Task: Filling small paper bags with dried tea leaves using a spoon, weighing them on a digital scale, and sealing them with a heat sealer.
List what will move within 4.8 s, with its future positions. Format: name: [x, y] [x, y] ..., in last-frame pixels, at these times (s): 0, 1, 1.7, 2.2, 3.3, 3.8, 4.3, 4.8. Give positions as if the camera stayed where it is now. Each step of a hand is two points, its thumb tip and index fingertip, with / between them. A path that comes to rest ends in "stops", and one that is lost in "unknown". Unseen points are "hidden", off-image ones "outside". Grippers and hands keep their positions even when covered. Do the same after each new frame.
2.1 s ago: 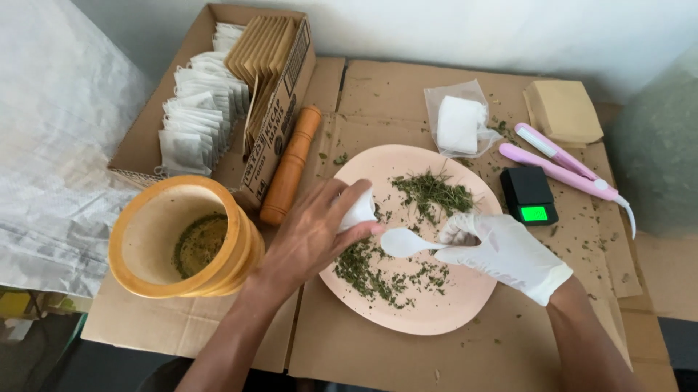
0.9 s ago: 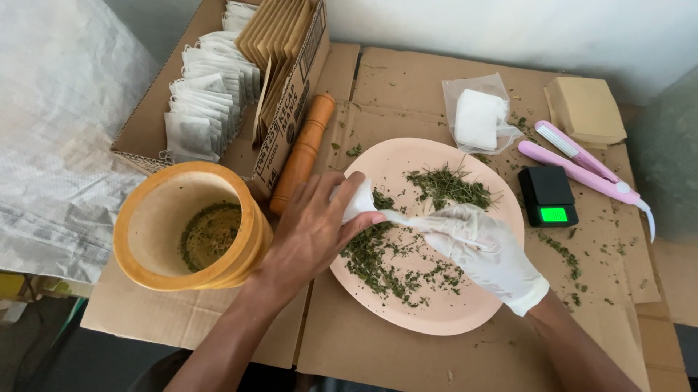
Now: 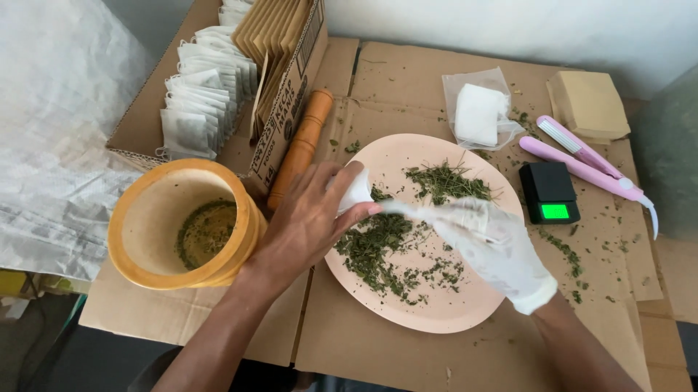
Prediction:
white plastic spoon: [414, 211] [429, 210] [414, 178] [418, 222] [427, 206] [424, 207] [416, 215] [423, 202]
small white tea bag: [356, 193] [362, 196] [362, 196] [363, 202] [390, 217] [386, 215] [385, 219] [380, 211]
left hand: [377, 208]/[364, 168] [381, 215]/[366, 172] [383, 217]/[368, 173] [384, 223]/[369, 175] [408, 246]/[394, 200] [397, 232]/[388, 190] [391, 235]/[388, 193] [393, 229]/[388, 187]
right hand: [437, 235]/[427, 219] [455, 226]/[456, 210] [446, 179]/[431, 173] [452, 184]/[438, 182] [440, 193]/[421, 198] [434, 199]/[416, 204] [429, 219]/[405, 212] [458, 185]/[438, 191]

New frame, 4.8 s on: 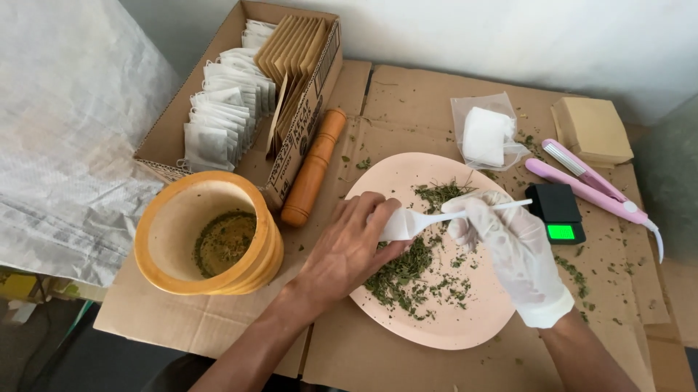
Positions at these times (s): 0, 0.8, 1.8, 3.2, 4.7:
white plastic spoon: [434, 219] [430, 220] [456, 229] [448, 241] [452, 225]
small white tea bag: [392, 226] [392, 225] [377, 213] [381, 221] [382, 220]
left hand: [404, 244]/[400, 203] [395, 243]/[402, 204] [389, 225]/[380, 184] [391, 236]/[386, 195] [390, 237]/[385, 193]
right hand: [468, 204]/[448, 209] [455, 211]/[434, 219] [502, 215]/[474, 216] [481, 221]/[459, 226] [492, 200]/[469, 207]

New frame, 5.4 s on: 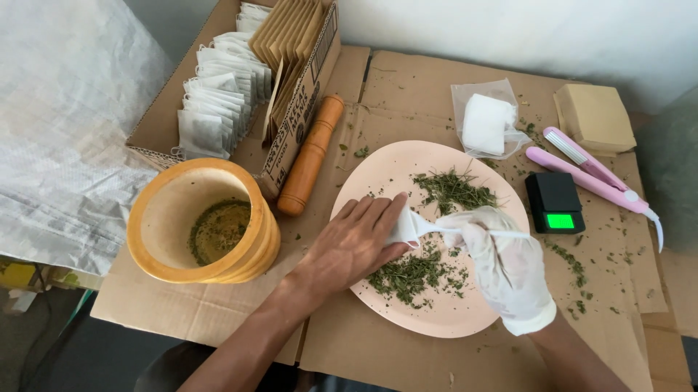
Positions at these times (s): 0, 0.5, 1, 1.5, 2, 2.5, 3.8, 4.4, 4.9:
white plastic spoon: [438, 228] [427, 226] [444, 210] [428, 241] [416, 210] [431, 215] [431, 216] [441, 208] [449, 199]
small white tea bag: [401, 226] [393, 213] [378, 199] [369, 193] [373, 196] [376, 200] [393, 214] [389, 203] [379, 194]
left hand: [410, 246]/[404, 196] [399, 231]/[389, 180] [383, 215]/[375, 169] [378, 207]/[367, 163] [381, 208]/[369, 164] [386, 217]/[375, 167] [391, 230]/[400, 179] [391, 221]/[389, 176] [387, 211]/[376, 164]
right hand: [466, 233]/[439, 223] [453, 254]/[444, 237] [480, 194]/[460, 201] [454, 211]/[440, 224] [441, 206]/[420, 203] [466, 196]/[443, 199] [464, 226]/[443, 205] [488, 221]/[466, 202] [506, 224]/[485, 207]

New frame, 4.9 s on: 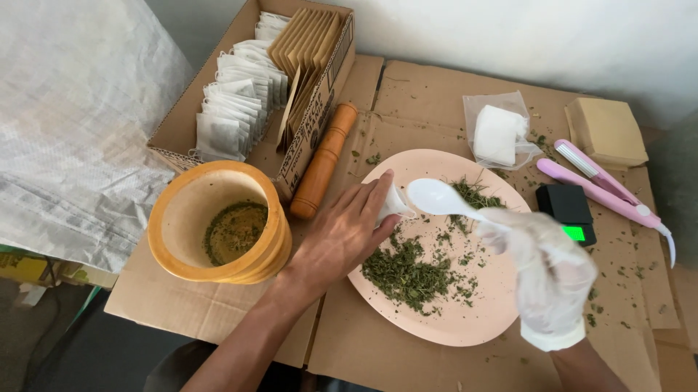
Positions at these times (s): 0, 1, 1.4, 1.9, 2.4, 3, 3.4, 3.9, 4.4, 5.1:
white plastic spoon: [462, 208] [426, 238] [423, 249] [431, 257] [493, 238] [506, 231] [504, 231] [517, 223] [514, 229] [520, 211]
left hand: [399, 219]/[390, 172] [386, 208]/[383, 171] [386, 208]/[383, 171] [386, 209]/[383, 173] [391, 213]/[380, 169] [390, 215]/[385, 173] [390, 215]/[385, 174] stops
right hand: [519, 235]/[498, 217] [459, 228]/[438, 229] [450, 238]/[433, 241] [457, 235]/[439, 245] [518, 213]/[496, 234] [538, 205]/[511, 226] [537, 202]/[513, 223] [551, 199]/[523, 220] [554, 201]/[525, 223] [561, 195]/[532, 195]

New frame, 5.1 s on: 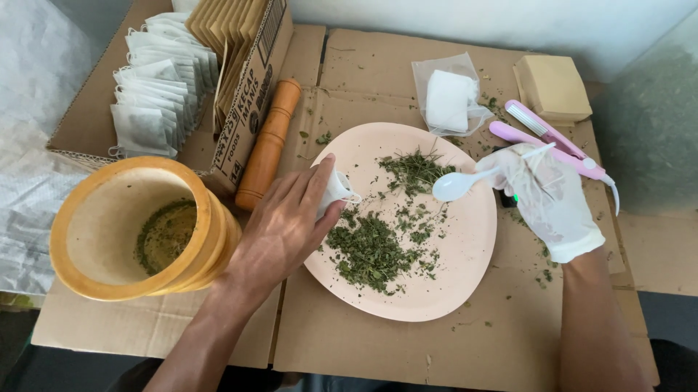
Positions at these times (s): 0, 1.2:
white plastic spoon: [474, 177] [455, 187]
right hand: [511, 157]/[485, 160] [488, 170]/[461, 184]

